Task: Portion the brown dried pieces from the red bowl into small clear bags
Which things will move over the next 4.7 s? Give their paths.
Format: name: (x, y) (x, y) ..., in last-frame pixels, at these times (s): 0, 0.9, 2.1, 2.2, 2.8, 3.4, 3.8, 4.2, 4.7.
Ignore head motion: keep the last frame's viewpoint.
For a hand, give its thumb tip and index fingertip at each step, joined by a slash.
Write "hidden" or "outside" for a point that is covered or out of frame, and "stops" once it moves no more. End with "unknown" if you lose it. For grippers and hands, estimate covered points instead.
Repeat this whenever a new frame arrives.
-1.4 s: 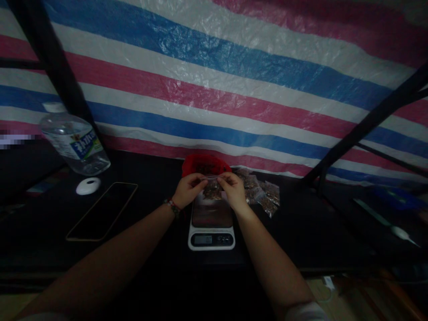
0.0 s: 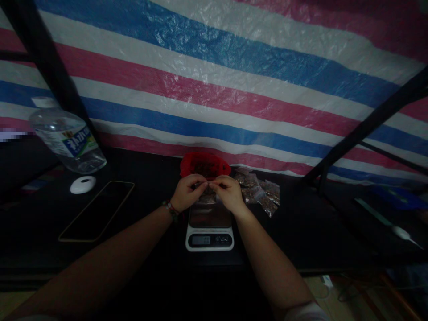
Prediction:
small clear zip bag: (209, 192) (214, 186) (250, 185) (249, 184) (256, 181) stops
left hand: (207, 184)/(208, 185) (206, 182)/(207, 182) (185, 167)/(187, 165) (185, 167)/(187, 167) (200, 182)/(189, 192) (201, 183)/(192, 192) (209, 215)/(216, 188) (202, 182)/(200, 174) (199, 180)/(202, 174)
right hand: (210, 184)/(210, 187) (221, 176)/(219, 182) (258, 172)/(256, 170) (252, 168)/(249, 167) (230, 181)/(235, 191) (226, 183)/(233, 192) (224, 185)/(229, 193) (223, 185)/(228, 194) (208, 201)/(208, 182)

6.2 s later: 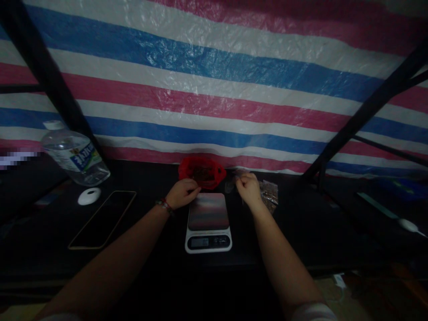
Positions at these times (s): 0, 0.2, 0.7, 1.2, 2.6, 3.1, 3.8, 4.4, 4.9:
small clear zip bag: (243, 178) (243, 184) (243, 183) (215, 184) (208, 192) (208, 194) (209, 196) (207, 189) (206, 186)
left hand: (200, 190)/(198, 196) (199, 191)/(198, 195) (188, 188)/(186, 184) (193, 187)/(193, 186) (208, 193)/(211, 193) (208, 192)/(209, 195) (208, 194)/(207, 199) (202, 188)/(204, 191) (194, 183)/(195, 184)
right hand: (237, 178)/(237, 187) (241, 182)/(248, 181) (248, 180)/(251, 177) (223, 189)/(220, 182) (210, 198)/(208, 188) (209, 197)/(207, 191) (212, 193)/(210, 197) (211, 193)/(210, 193) (215, 189)/(215, 182)

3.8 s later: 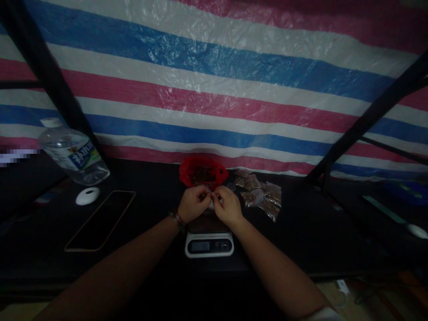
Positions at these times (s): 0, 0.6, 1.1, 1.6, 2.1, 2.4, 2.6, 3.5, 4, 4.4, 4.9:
small clear zip bag: (211, 199) (210, 192) (208, 188) (226, 174) (222, 173) (219, 172) (212, 174) (207, 180) (207, 177) (205, 177) (203, 178)
left hand: (210, 195)/(208, 200) (203, 189)/(206, 192) (196, 184)/(196, 185) (193, 188)/(200, 183) (201, 186)/(203, 186) (202, 190)/(204, 191) (201, 189)/(203, 190) (198, 187)/(199, 189) (197, 184)/(199, 184) (196, 183)/(200, 181) (196, 183)/(196, 171)
right hand: (214, 195)/(212, 198) (213, 195)/(212, 195) (217, 191)/(217, 183) (232, 179)/(236, 179) (229, 181)/(234, 177) (228, 179)/(231, 173) (224, 177)/(223, 169) (214, 178)/(211, 174) (218, 170)/(216, 170) (218, 168)/(217, 169) (218, 173)/(217, 174)

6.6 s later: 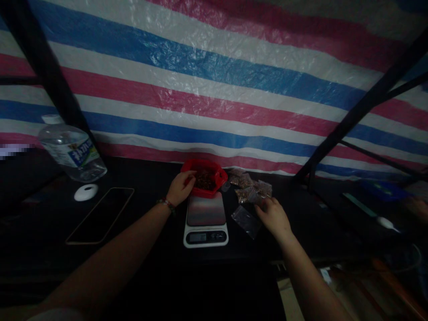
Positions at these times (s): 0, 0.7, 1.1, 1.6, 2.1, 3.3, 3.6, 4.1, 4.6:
small clear zip bag: (261, 202) (223, 184) (203, 179) (200, 183) (200, 183) (202, 182) (207, 175) (204, 177) (205, 180)
left hand: (194, 180)/(196, 173) (195, 180)/(198, 173) (196, 179)/(194, 180) (202, 184)/(200, 186) (203, 187)/(204, 188) (192, 180)/(194, 183) (190, 176)/(191, 171) (195, 179)/(196, 177) (199, 186)/(197, 173)
right hand: (257, 206)/(260, 206) (227, 184)/(220, 180) (217, 174)/(217, 170) (202, 191)/(199, 181) (206, 187)/(200, 184) (211, 183)/(211, 173) (216, 178)/(216, 174) (213, 181)/(216, 173) (217, 179)/(215, 177)

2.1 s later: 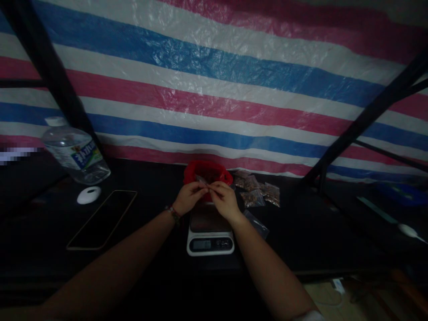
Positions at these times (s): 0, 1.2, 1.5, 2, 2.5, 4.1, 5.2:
small clear zip bag: (205, 186) (207, 186) (212, 177) (209, 179) (210, 182) (206, 179) (252, 222)
left hand: (207, 190)/(208, 192) (196, 183)/(198, 186) (194, 178)/(195, 173) (199, 181)/(200, 179) (203, 189)/(201, 175) (202, 184)/(198, 171) (199, 185)/(204, 182)
right hand: (211, 191)/(204, 187) (215, 186)/(216, 175) (220, 181)/(221, 177) (218, 184)/(220, 175) (222, 182)/(220, 179) (220, 182)/(218, 178) (266, 223)/(264, 216)

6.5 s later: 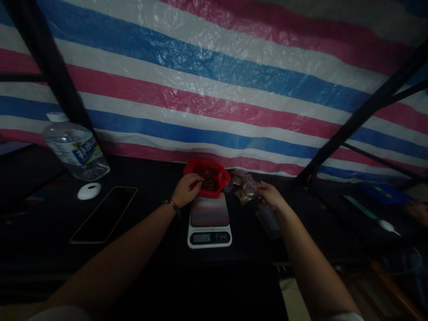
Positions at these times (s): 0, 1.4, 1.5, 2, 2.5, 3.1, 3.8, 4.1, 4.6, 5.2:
small clear zip bag: (247, 191) (208, 185) (208, 185) (208, 183) (206, 182) (208, 179) stops
left hand: (200, 183)/(204, 182) (205, 189)/(206, 192) (204, 188)/(206, 191) (202, 184)/(202, 186) (197, 178)/(199, 177) (200, 181)/(201, 179) (195, 176)/(198, 175) (194, 176)/(197, 173) (189, 177)/(191, 174) (186, 179)/(191, 174)
right hand: (255, 189)/(253, 188) (208, 186)/(208, 189) (207, 186)/(206, 191) (211, 190)/(213, 195) (215, 185)/(216, 172) (215, 181)/(215, 178) (217, 180)/(217, 175) (222, 177)/(222, 173) (219, 180)/(217, 177) (219, 177)/(214, 179)

